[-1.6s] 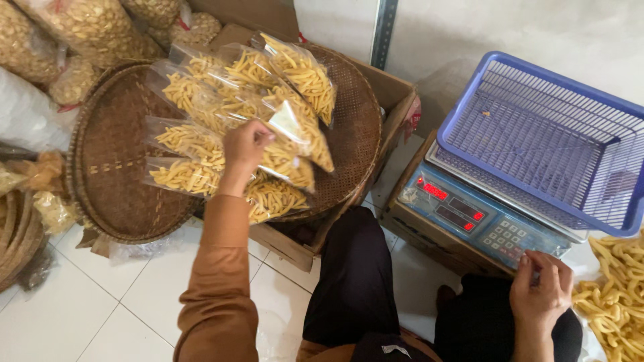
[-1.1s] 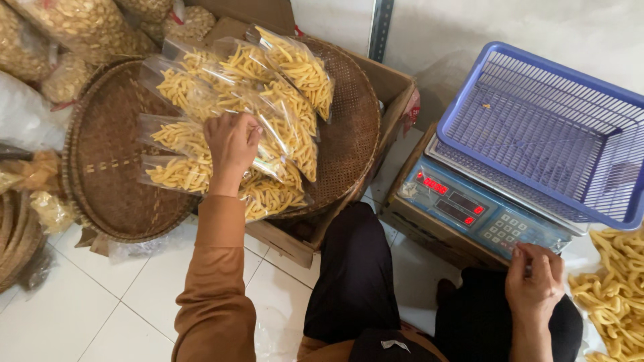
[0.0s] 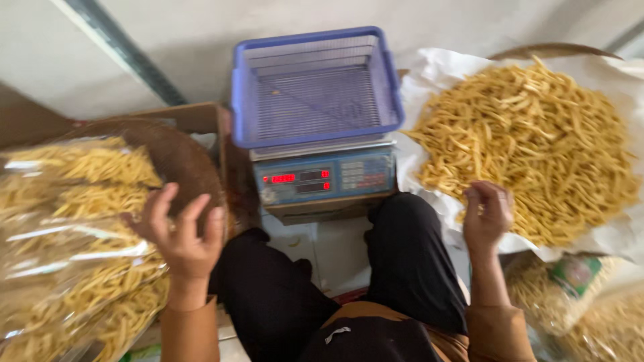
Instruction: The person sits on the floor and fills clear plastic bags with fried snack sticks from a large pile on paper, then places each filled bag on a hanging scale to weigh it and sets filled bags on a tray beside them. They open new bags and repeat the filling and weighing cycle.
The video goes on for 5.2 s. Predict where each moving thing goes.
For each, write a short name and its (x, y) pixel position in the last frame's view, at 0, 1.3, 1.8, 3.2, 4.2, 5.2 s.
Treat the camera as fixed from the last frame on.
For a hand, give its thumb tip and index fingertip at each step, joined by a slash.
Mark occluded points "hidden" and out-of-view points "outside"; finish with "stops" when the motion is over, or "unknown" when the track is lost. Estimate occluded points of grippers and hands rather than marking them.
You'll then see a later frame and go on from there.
stack of empty clear plastic bags: hidden outside outside outside outside (522, 272)
left hand: (219, 209)/(206, 204) (490, 226)/(499, 222) (493, 235)/(502, 221) (493, 236)/(497, 224) (518, 245)/(506, 230) (501, 226)/(494, 209)
right hand: (472, 190)/(475, 187) (537, 348)/(534, 359) (530, 346)/(524, 353) (579, 349)/(577, 345) outside (536, 286)/(546, 273)

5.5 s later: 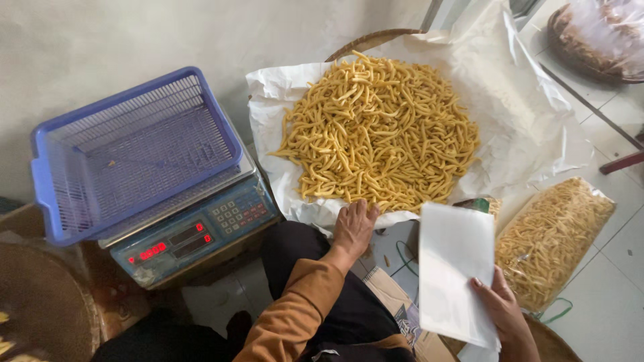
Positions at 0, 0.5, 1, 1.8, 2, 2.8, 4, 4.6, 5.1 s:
stack of empty clear plastic bags: (458, 275) (420, 292) (408, 287) (411, 273) (405, 265) (381, 243) (375, 229) (378, 228) (367, 233)
left hand: (369, 220)/(374, 205) (372, 213)/(372, 212) (375, 209)/(373, 209) (377, 204)/(376, 201) (376, 205)/(377, 201) (371, 227)/(370, 216) (369, 211)/(371, 206) (371, 211)/(370, 208) (373, 221)/(368, 214)
right hand: (474, 282)/(476, 263) (437, 291)/(435, 272) (425, 284)/(425, 265) (427, 276)/(432, 259) (420, 264)/(419, 250) (399, 229)/(411, 220) (387, 208)/(386, 201) (389, 204)/(394, 194) (364, 264)/(382, 234)

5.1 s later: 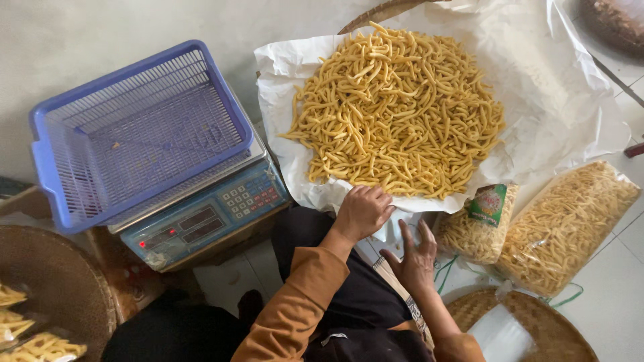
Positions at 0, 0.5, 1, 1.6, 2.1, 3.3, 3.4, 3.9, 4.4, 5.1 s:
single clear plastic bag: hidden hidden hidden (408, 224) (423, 228) (416, 149) (409, 155) (411, 153) (412, 154) (406, 158)
left hand: (394, 209)/(389, 201) (394, 209)/(388, 201) (392, 210)/(387, 201) (392, 211)/(387, 203) (391, 212)/(387, 205) (398, 158)/(397, 166) (400, 160)/(400, 163) (381, 144)/(389, 145) (383, 152)/(386, 153) (391, 152)/(396, 146)
right hand: (382, 251)/(402, 222) (391, 237)/(390, 230) (393, 236)/(408, 229) (402, 219)/(408, 226) (437, 227)/(432, 231) (386, 146)/(396, 141) (404, 115)/(413, 109) (404, 87)/(412, 74) (402, 86)/(412, 72) (411, 86)/(423, 70)

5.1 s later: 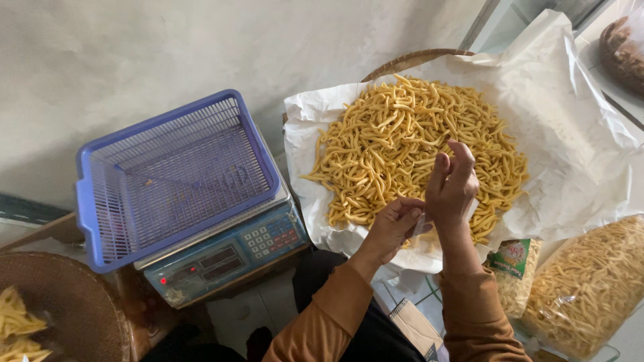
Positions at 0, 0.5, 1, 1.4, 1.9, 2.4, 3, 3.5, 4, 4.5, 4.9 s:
single clear plastic bag: (435, 221) (431, 224) (429, 224) (434, 209) (434, 201) (480, 229) (424, 232) (410, 233) (371, 204) (354, 187) (352, 182)
left hand: (418, 211)/(423, 204) (415, 211)/(420, 207) (430, 235)/(432, 213) (428, 233)/(424, 227) (440, 250)/(436, 249) (455, 274)/(446, 280) (379, 207)/(381, 175) (377, 203)/(372, 177) (312, 185)/(333, 171) (299, 184)/(321, 168) (295, 185)/(316, 168)
right hand: (443, 156)/(455, 142) (438, 156)/(450, 144) (425, 174)/(433, 163) (428, 222)/(439, 213) (453, 275)/(453, 255) (489, 216)/(501, 197) (395, 233)/(397, 196) (389, 234)/(384, 194) (502, 226)/(499, 216) (341, 227)/(332, 199) (379, 208)/(374, 191)

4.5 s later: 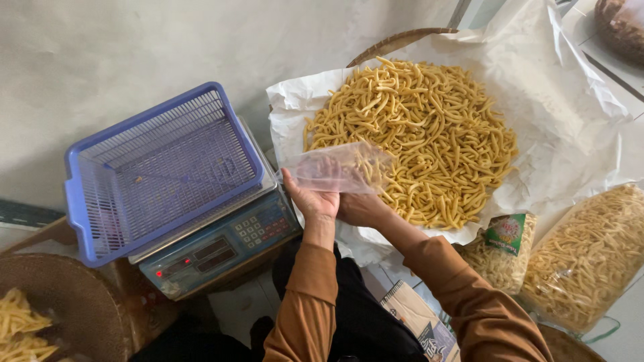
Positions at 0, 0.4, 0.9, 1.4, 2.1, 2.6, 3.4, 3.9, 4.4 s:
single clear plastic bag: (338, 170) (336, 165) (345, 164) (355, 172) (369, 158) (377, 159) (376, 158) (381, 147) (365, 162)
handful of yellow snack sticks: hidden hidden hidden hidden (427, 159) (470, 122) (399, 149) (379, 158) (347, 172)
left hand: (282, 168)/(305, 153) (279, 170)/(300, 154) (291, 164)/(313, 150) (296, 165)/(325, 148) (309, 165)/(333, 154) (319, 165)/(336, 164) (319, 165)/(341, 161) (330, 168)/(364, 170) (308, 173)/(332, 152)
right hand: (329, 210)/(318, 184) (366, 190)/(360, 173) (376, 219)/(370, 206) (406, 178)/(408, 156) (414, 168)/(420, 144) (458, 132)/(471, 111) (407, 168)/(398, 130) (395, 159)/(372, 126) (385, 178)/(367, 148)

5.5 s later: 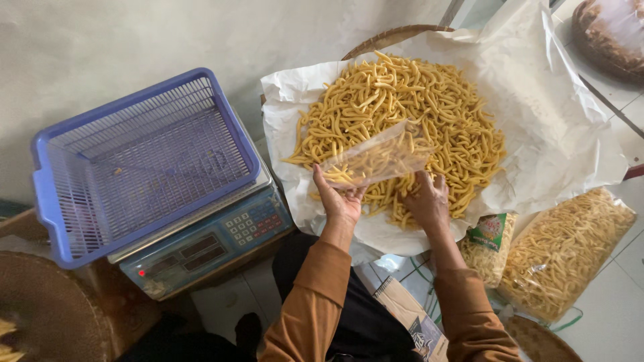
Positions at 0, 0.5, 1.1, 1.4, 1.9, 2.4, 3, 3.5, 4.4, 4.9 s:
single clear plastic bag: (375, 158) (388, 162) (387, 156) (387, 155) (413, 161) (414, 160) (413, 149) (407, 142) (394, 144) (391, 143)
handful of yellow snack sticks: (415, 187) (482, 138) (453, 125) (414, 142) (391, 179) (387, 180) hidden hidden hidden hidden
handful of yellow snack sticks: hidden hidden hidden hidden hidden hidden hidden (438, 164) (486, 112) (454, 99)
left hand: (312, 166)/(333, 164) (325, 162)/(339, 160) (320, 161)/(340, 156) (320, 160)/(343, 158) (345, 146)/(363, 162) (356, 165)/(384, 166) (346, 159)/(370, 152) (342, 157)/(356, 155) (326, 154)/(342, 155) (327, 154)/(342, 150)
right hand: (403, 194)/(418, 168) (490, 133)/(509, 122) (447, 125)/(469, 102) (434, 139)/(434, 136) (444, 154)/(430, 124) (431, 156)/(406, 124) (471, 147)/(498, 144) (402, 165)/(443, 151) (469, 116)/(496, 101) (442, 125)/(458, 97)

